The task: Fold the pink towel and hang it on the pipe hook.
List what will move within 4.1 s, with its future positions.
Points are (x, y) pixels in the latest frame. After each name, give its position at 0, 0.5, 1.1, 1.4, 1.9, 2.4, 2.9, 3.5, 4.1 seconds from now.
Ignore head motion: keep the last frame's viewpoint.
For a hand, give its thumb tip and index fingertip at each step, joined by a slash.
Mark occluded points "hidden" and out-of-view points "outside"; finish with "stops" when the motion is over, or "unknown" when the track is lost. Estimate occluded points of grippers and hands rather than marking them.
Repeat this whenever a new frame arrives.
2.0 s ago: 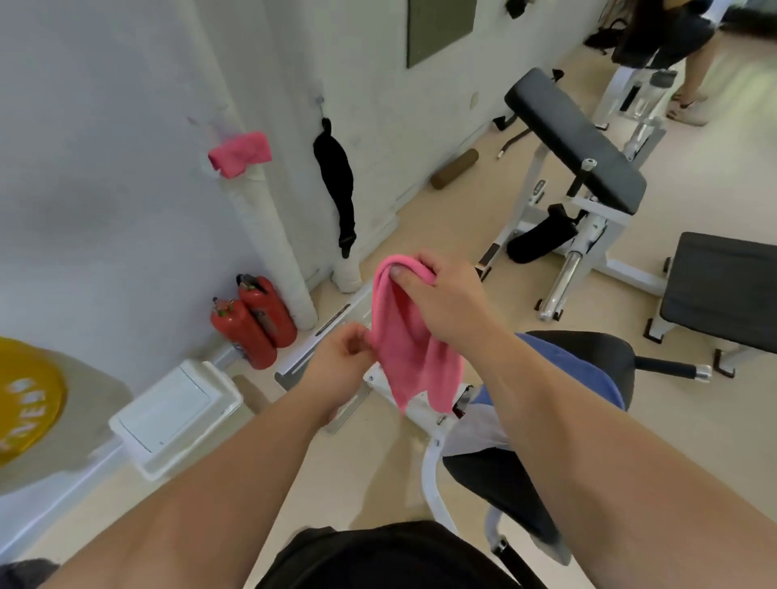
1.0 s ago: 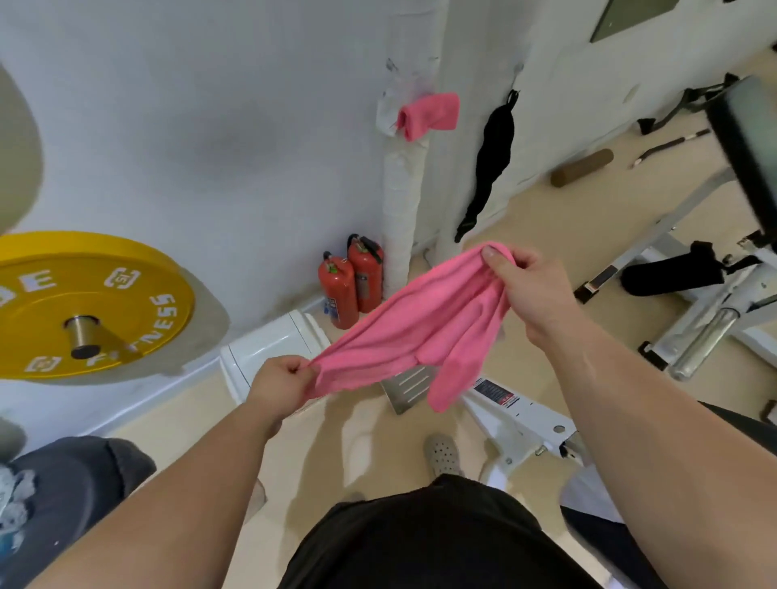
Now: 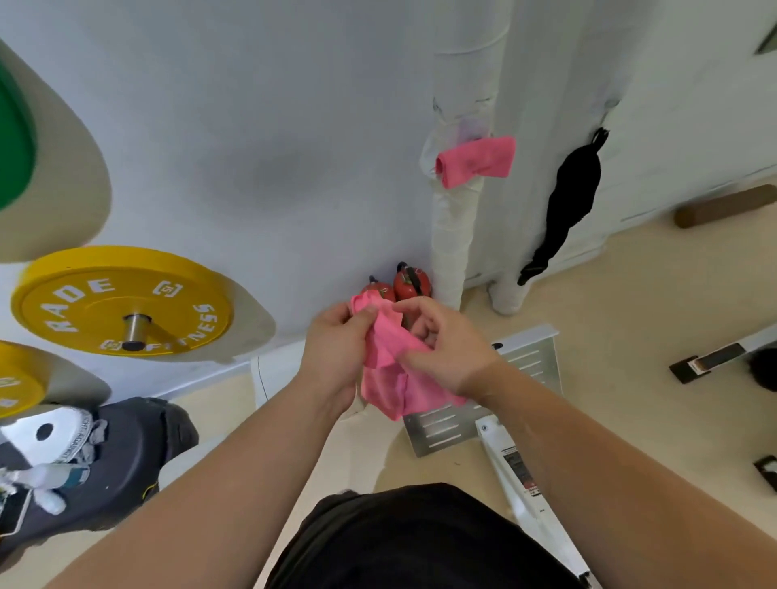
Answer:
pink towel: (391, 364) (399, 340) (390, 380) (403, 383) (431, 377) (407, 387) (424, 392) (378, 341) (410, 306)
left hand: (371, 309)/(381, 315) (374, 293)/(389, 296) (388, 324)/(391, 308) (398, 324)/(402, 300) (412, 321)/(412, 295) (407, 333)/(413, 287) (409, 326)/(407, 293) (309, 272)/(326, 240) (271, 253)/(298, 247)
right hand: (404, 351)/(390, 311) (424, 320)/(395, 292) (395, 322)/(401, 320) (409, 316)/(405, 309) (420, 315)/(413, 317) (414, 330)/(421, 335) (410, 322)/(420, 332) (449, 348)/(457, 339) (517, 263)/(525, 252)

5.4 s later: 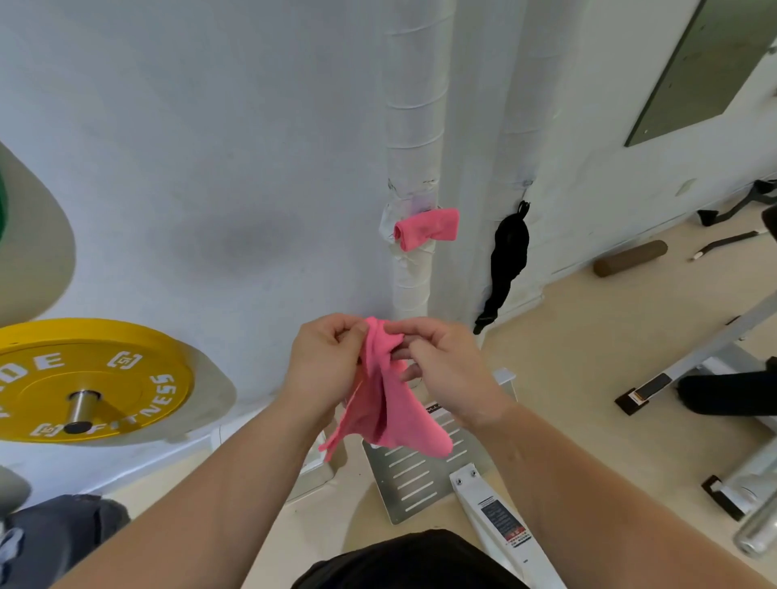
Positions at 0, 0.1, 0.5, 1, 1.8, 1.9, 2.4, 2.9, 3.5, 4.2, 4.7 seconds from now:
pink towel: (386, 398) (385, 393) (399, 402) (401, 422) (409, 370) (406, 368) (415, 363) (419, 368) (394, 349) (410, 358) (407, 353)
left hand: (364, 325)/(375, 333) (373, 329)/(381, 333) (380, 339)/(395, 341) (383, 367)/(402, 351) (350, 317)/(369, 311) (354, 315)/(370, 316) (359, 331)/(375, 323) (414, 308)/(412, 314) (327, 286)/(326, 296) (384, 335)/(384, 340) (413, 355)/(409, 331)
right hand: (412, 351)/(383, 334) (407, 350)/(386, 334) (385, 357)/(394, 351) (391, 361)/(412, 357) (445, 317)/(442, 278) (441, 312)/(431, 305) (433, 308)/(438, 305) (413, 356)/(419, 331) (458, 384)/(460, 380) (430, 334)/(436, 328) (418, 337)/(396, 331)

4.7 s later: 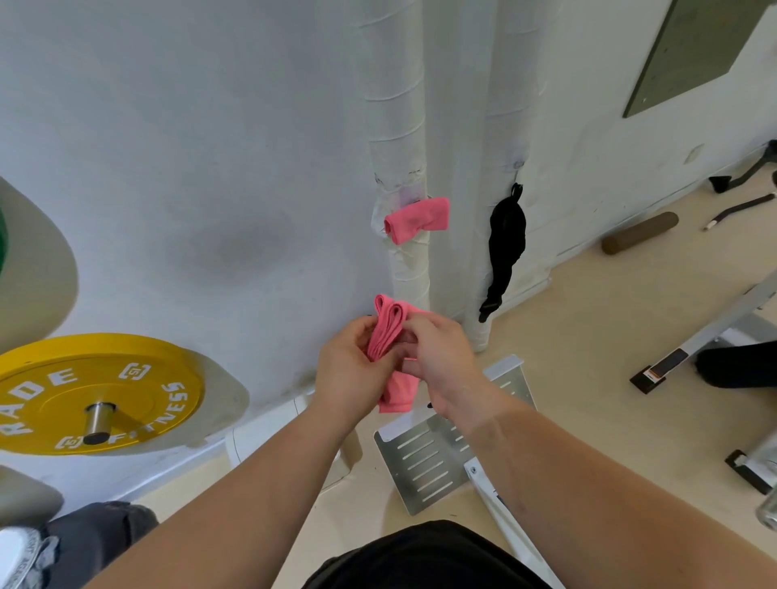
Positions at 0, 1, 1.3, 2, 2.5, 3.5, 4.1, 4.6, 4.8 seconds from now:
pink towel: (393, 346) (436, 319) (410, 302) (370, 192) (444, 121) (392, 145) (491, 55) outside outside
left hand: (400, 347)/(394, 324) (407, 312)/(390, 303) (368, 295)/(349, 266) (355, 212)/(354, 194) (418, 127)/(417, 128) (378, 161)/(366, 150) (471, 84)/(455, 72) outside outside
right hand: (403, 330)/(380, 325) (449, 294)/(446, 286) (440, 294)/(449, 256) (401, 212)/(405, 190) (471, 113)/(474, 110) (428, 135)/(435, 130) (508, 48)/(510, 26) outside outside

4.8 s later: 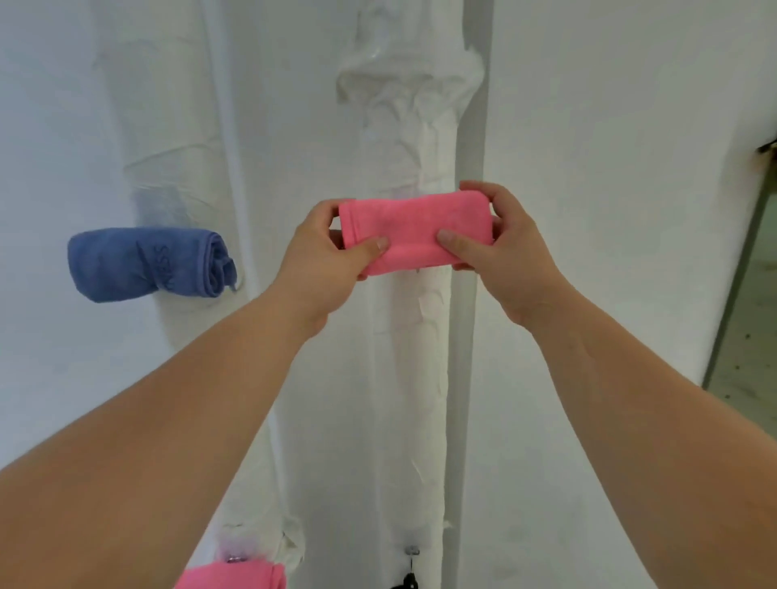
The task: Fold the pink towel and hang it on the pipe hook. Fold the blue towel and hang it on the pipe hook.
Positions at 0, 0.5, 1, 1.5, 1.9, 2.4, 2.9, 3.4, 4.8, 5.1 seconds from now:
pink towel: (415, 232) (420, 227) (417, 241) (419, 246) (417, 248) (420, 244) (420, 245) (407, 250) hidden hidden
left hand: (385, 241)/(366, 213) (385, 234)/(375, 187) (383, 250)/(384, 216) (393, 229)/(383, 219) (386, 234)/(372, 243) (381, 272)/(387, 226) (398, 300)/(389, 233) (330, 357)/(323, 289) unknown
right hand: (440, 236)/(462, 189) (440, 231)/(455, 200) (434, 248)/(450, 224) (443, 215)/(455, 235) (440, 223)/(459, 247) (462, 269)/(449, 232) (437, 301)/(450, 241) (387, 363)/(411, 301) unknown

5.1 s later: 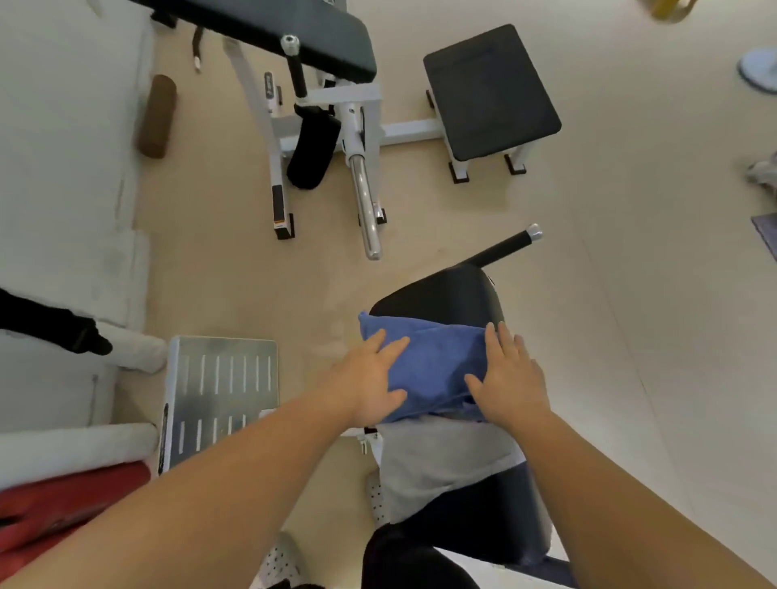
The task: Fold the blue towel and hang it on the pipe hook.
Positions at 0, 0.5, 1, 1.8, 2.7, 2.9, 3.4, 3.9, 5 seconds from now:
blue towel: (437, 367) (432, 372) (309, 414) outside outside outside outside outside outside
left hand: (403, 389)/(404, 335) (411, 380)/(413, 326) (282, 417)/(273, 419) outside outside outside outside outside outside
right hand: (465, 373)/(491, 322) (448, 366)/(446, 369) (334, 388)/(331, 383) outside outside outside outside outside outside

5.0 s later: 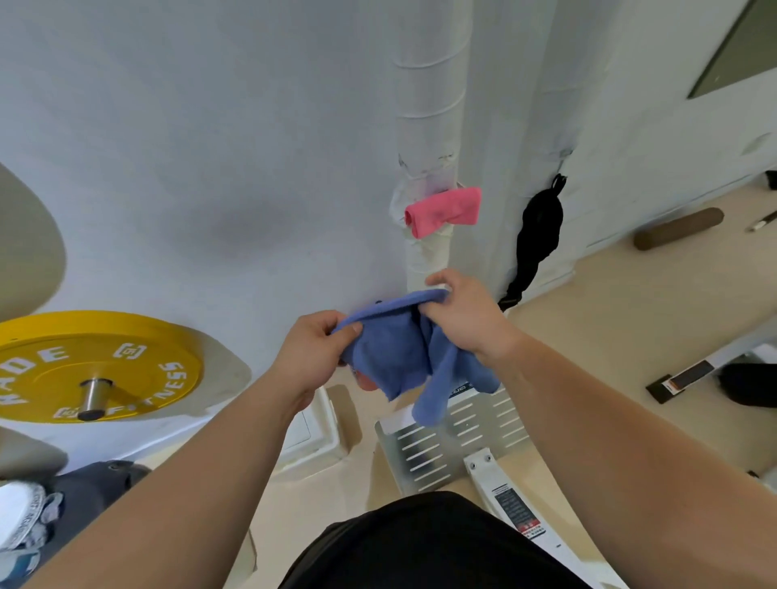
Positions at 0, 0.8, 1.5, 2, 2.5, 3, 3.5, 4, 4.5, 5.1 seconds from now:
blue towel: (410, 349) (397, 360) (406, 399) (386, 383) (395, 408) (359, 361) (336, 329) (362, 316) (396, 291) (383, 346)
left hand: (354, 325)/(356, 339) (362, 305)/(373, 313) (373, 313)/(387, 295) (373, 322)/(387, 322) (374, 330)/(379, 341) (332, 280)/(339, 292) (252, 255)/(264, 261) (223, 255)/(239, 265) (272, 244)/(281, 260) (376, 276)/(389, 283)
right hand: (428, 305)/(425, 285) (414, 337)/(411, 318) (401, 337)/(385, 316) (377, 327)/(381, 327) (370, 344)/(391, 344) (393, 360)/(411, 353) (442, 354)/(455, 359) (474, 275)/(488, 273) (523, 245)/(503, 237) (398, 299)/(388, 283)

